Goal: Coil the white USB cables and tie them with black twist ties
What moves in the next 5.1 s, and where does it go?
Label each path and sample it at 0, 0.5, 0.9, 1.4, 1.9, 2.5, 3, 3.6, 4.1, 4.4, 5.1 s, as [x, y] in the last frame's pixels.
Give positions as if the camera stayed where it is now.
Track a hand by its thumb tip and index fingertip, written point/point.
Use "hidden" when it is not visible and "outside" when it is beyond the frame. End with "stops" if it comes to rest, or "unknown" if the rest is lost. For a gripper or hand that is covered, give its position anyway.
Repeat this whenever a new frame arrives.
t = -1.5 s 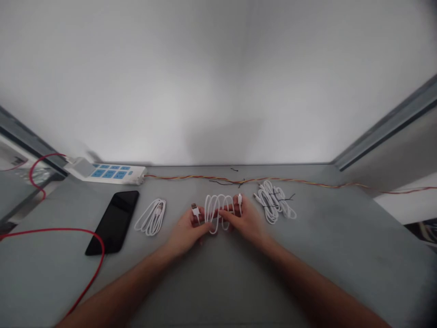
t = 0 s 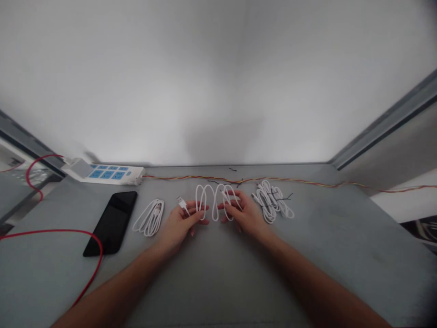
left hand: [207, 211]/[204, 204] [207, 212]/[205, 205] [208, 212]/[206, 206] [205, 209]/[203, 204] [199, 206]/[200, 202] [209, 210]/[210, 203] [203, 206]/[201, 200] [199, 202]/[193, 199] stops
right hand: [223, 204]/[225, 194] [225, 208]/[223, 204] [221, 216]/[223, 208] [226, 211]/[226, 213] [230, 204]/[228, 209] [214, 212]/[229, 206] [223, 199]/[240, 201] [228, 195]/[245, 199] stops

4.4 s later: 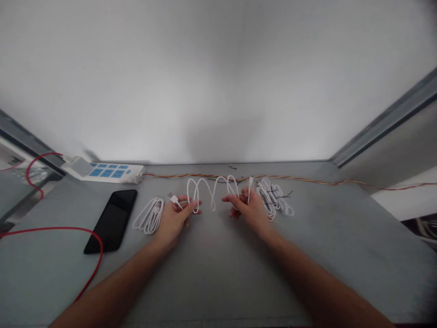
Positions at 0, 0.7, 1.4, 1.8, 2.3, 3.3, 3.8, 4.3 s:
white USB cable: [213, 194] [212, 194] [213, 195] [212, 212] [210, 221] [214, 207] [206, 206] [205, 204]
black twist tie: [239, 182] [239, 182] [239, 182] [239, 182] [239, 182] [239, 182] [243, 186] [246, 188]
left hand: [198, 201]/[192, 199] [199, 200]/[193, 199] [199, 201]/[193, 198] [211, 218]/[214, 210] [216, 226]/[218, 207] [208, 217]/[213, 207] [208, 213]/[213, 208] [204, 211]/[209, 216]
right hand: [227, 193]/[244, 197] [226, 194]/[243, 196] [226, 195]/[238, 194] [213, 211]/[209, 218] [211, 214]/[209, 223] [223, 200]/[219, 192] [235, 200]/[238, 198] [248, 193]/[246, 194]

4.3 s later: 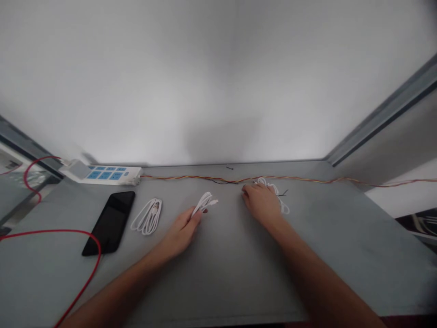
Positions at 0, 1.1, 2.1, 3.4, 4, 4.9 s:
white USB cable: [203, 204] [213, 210] [210, 209] [215, 206] stops
black twist tie: [243, 188] [203, 208] [200, 209] hidden hidden hidden
left hand: [201, 212]/[207, 216] [207, 208]/[207, 220] [203, 212]/[209, 219] [205, 222]/[213, 205] [205, 224]/[215, 205] [206, 223]/[217, 207]
right hand: [245, 193]/[243, 194] [217, 211]/[215, 215] [206, 220]/[206, 228] [208, 210]/[207, 224] [208, 213]/[208, 227] [208, 218]/[209, 228]

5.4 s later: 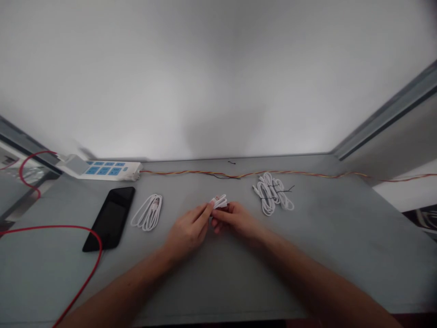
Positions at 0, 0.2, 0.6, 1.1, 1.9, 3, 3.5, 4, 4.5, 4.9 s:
white USB cable: [218, 203] [218, 201] [216, 194] [214, 190] [242, 188] [254, 193] stops
white USB cable: [148, 212] [148, 212] [148, 212] [148, 212] hidden [203, 227] [207, 227] [207, 226] [205, 227] [202, 225]
left hand: [206, 218]/[218, 201] [208, 218]/[218, 200] [209, 220]/[217, 197] [217, 232]/[215, 199] [173, 197]/[167, 182] [201, 212]/[209, 211] [208, 218]/[213, 210] [207, 218]/[207, 205] stops
right hand: [211, 212]/[210, 218] [211, 210]/[211, 217] [213, 204]/[211, 209] [217, 201]/[214, 198] [247, 193]/[251, 200] [213, 223]/[206, 219] [213, 221]/[210, 206] [215, 220]/[210, 205] [209, 229]/[201, 220] [206, 236]/[202, 219]

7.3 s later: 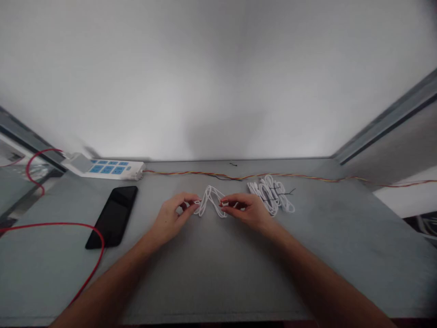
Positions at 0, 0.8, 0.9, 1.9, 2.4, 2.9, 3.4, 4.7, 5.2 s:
left hand: [197, 205]/[198, 201] [201, 212]/[205, 209] [202, 212]/[206, 209] [203, 213]/[207, 211] [203, 213]/[207, 211] [203, 213]/[207, 210] [196, 201]/[197, 200] [204, 216]/[195, 206] [200, 201]/[197, 188]
right hand: [221, 208]/[218, 204] [222, 214]/[220, 212] [222, 213]/[220, 211] [223, 210]/[219, 209] [223, 212]/[219, 211] [222, 211]/[220, 210] [222, 203]/[219, 203] [230, 194]/[239, 193] [220, 202]/[229, 201]

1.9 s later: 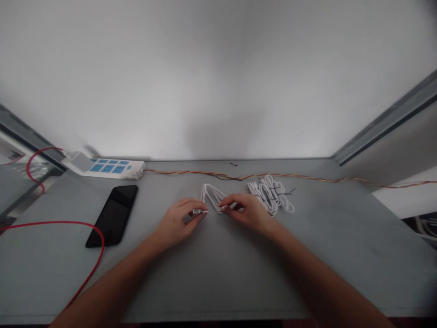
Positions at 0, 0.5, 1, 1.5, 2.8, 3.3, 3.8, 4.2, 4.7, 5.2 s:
left hand: [203, 212]/[208, 210] [203, 212]/[208, 210] [203, 212]/[207, 210] [196, 200]/[197, 199] [204, 216]/[195, 205] [200, 200]/[197, 187] [200, 198]/[202, 193] [201, 199]/[206, 194] [199, 197]/[201, 192] [210, 209]/[201, 203]
right hand: [223, 210]/[219, 208] [223, 211]/[219, 210] [222, 210]/[220, 210] [222, 203]/[219, 203] [230, 193]/[239, 193] [221, 202]/[229, 201] [224, 194]/[226, 190] [220, 200]/[214, 203] [220, 196]/[223, 201] [220, 203]/[219, 209]

